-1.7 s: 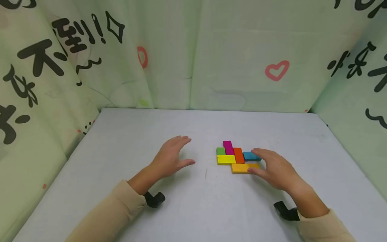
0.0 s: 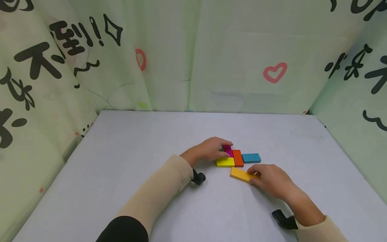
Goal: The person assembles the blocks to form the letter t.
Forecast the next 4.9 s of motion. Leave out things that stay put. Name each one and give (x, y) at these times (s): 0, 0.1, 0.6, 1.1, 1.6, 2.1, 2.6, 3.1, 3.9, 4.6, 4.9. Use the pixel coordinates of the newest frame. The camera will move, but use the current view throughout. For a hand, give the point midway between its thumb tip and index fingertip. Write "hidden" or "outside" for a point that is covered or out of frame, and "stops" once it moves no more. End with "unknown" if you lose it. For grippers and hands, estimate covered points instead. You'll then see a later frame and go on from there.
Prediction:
long amber block: (242, 175) (243, 176) (242, 176) (243, 179) (245, 186) (245, 187) (246, 188) (245, 191) (245, 194) stops
magenta block: (228, 150) (228, 150) (226, 149) (217, 145) (216, 145) (214, 145) (207, 147) (201, 153) (202, 165) (217, 173) (222, 174)
left hand: (235, 150) (235, 151) (230, 148) (218, 145) (217, 143) (215, 144) (209, 146) (203, 152) (204, 164) (219, 173) (224, 174)
right hand: (251, 177) (251, 176) (251, 178) (251, 180) (248, 181) (246, 182) (247, 184) (246, 188) (245, 191) stops

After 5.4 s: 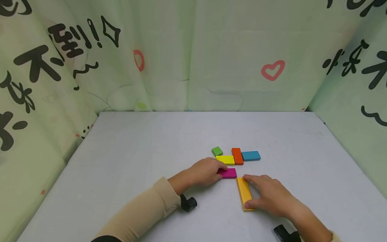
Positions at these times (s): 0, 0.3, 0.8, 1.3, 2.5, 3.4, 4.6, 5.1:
magenta block: (228, 173) (231, 173) (233, 174) (233, 174) (234, 174) (237, 173) stops
blue block: (251, 156) (251, 156) (251, 156) (251, 156) (251, 156) (251, 156) (248, 148) (245, 145)
left hand: (229, 173) (232, 173) (233, 174) (233, 174) (239, 178) (243, 182) stops
right hand: (246, 191) (246, 191) (246, 191) (246, 190) (247, 190) (251, 182) (246, 159) (241, 154)

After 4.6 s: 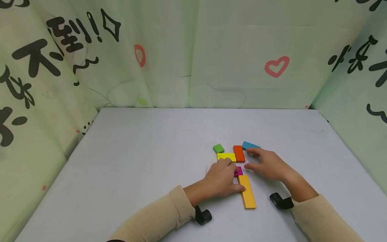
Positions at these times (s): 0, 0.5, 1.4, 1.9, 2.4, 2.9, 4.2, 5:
red-orange block: (239, 154) (238, 152) (241, 151) (247, 149) (251, 153) (254, 156) (251, 166) (251, 169)
right hand: (248, 157) (243, 152) (247, 152) (253, 149) (256, 153) (258, 157) (255, 166) (255, 170)

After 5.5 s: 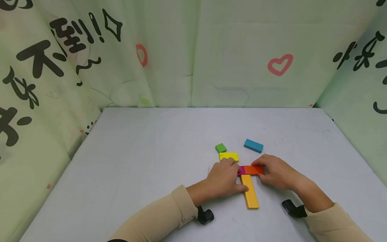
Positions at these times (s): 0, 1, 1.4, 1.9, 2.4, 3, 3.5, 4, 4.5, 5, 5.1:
right hand: (258, 171) (257, 171) (257, 171) (257, 170) (257, 170) (257, 170) (256, 170) (257, 171) (260, 162) (262, 155) (263, 153)

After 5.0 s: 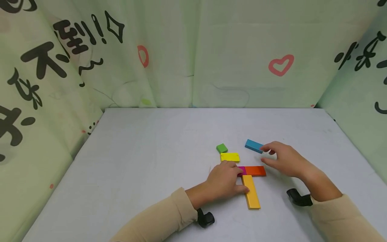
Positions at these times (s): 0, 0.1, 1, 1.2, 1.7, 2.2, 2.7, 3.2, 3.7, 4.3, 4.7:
blue block: (254, 146) (254, 146) (254, 146) (254, 146) (255, 146) (255, 146) (253, 149) (247, 155) (242, 155) (237, 152) (239, 151)
yellow block: (230, 157) (230, 157) (230, 157) (230, 157) (230, 157) (230, 157) (230, 157) (230, 157) (224, 157) (221, 158) (221, 158)
right hand: (263, 155) (264, 153) (264, 147) (262, 147) (260, 146) (261, 146) (260, 149) (253, 154) (248, 154) (244, 152) (245, 152)

